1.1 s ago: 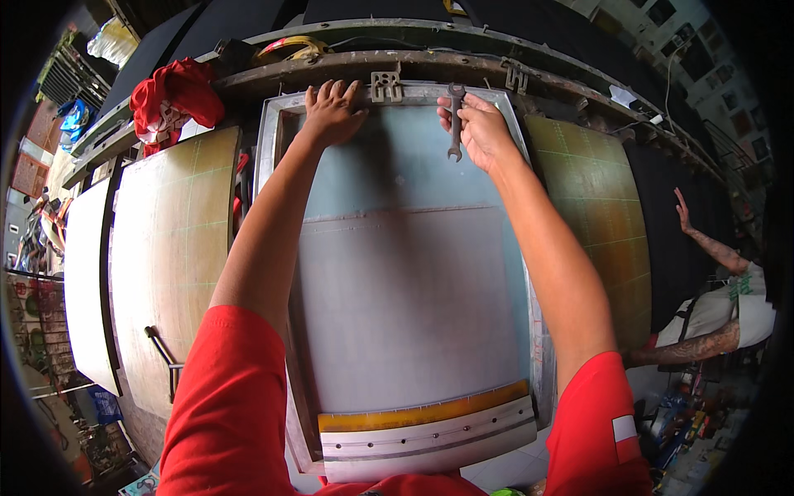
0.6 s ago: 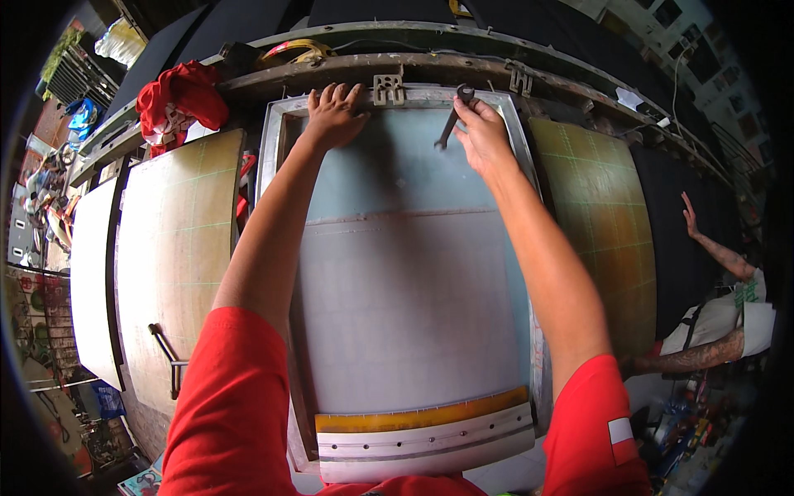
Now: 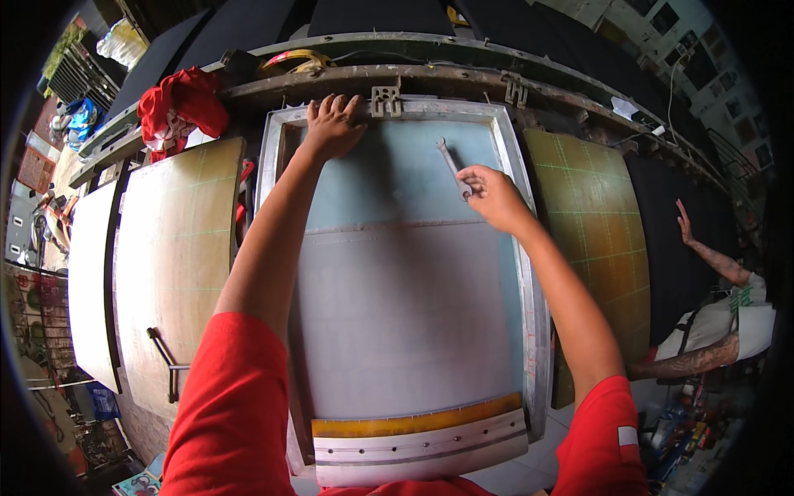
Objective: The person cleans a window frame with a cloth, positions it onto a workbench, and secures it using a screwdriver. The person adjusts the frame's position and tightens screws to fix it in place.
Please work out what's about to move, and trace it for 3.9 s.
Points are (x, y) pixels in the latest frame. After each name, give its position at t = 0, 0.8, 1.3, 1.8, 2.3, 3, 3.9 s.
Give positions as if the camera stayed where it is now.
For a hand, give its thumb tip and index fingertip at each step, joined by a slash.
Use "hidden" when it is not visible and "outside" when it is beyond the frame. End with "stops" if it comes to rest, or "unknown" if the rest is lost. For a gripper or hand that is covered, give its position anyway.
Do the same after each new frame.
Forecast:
metal open-end wrench: (454, 169) (411, 112) (405, 113) (425, 95) (417, 107) (389, 115) (404, 93)
right hand: (468, 198)/(459, 183) (419, 142)/(419, 112) (407, 134)/(409, 110) (445, 92)/(430, 87) (424, 113)/(422, 104) (390, 132)/(386, 115) (395, 98)/(407, 97)

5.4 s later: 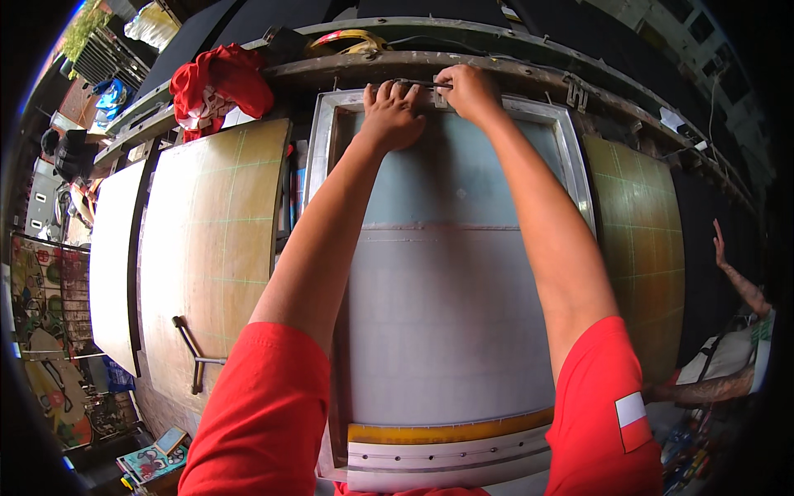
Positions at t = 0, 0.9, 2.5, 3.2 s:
metal open-end wrench: (439, 84) (534, 119) (488, 71) (459, 85)
left hand: (420, 117)/(415, 83) (440, 113)/(423, 67) unknown
right hand: (443, 89)/(441, 81) (535, 116)/(530, 105) (492, 87)/(496, 89) (472, 94)/(475, 97)

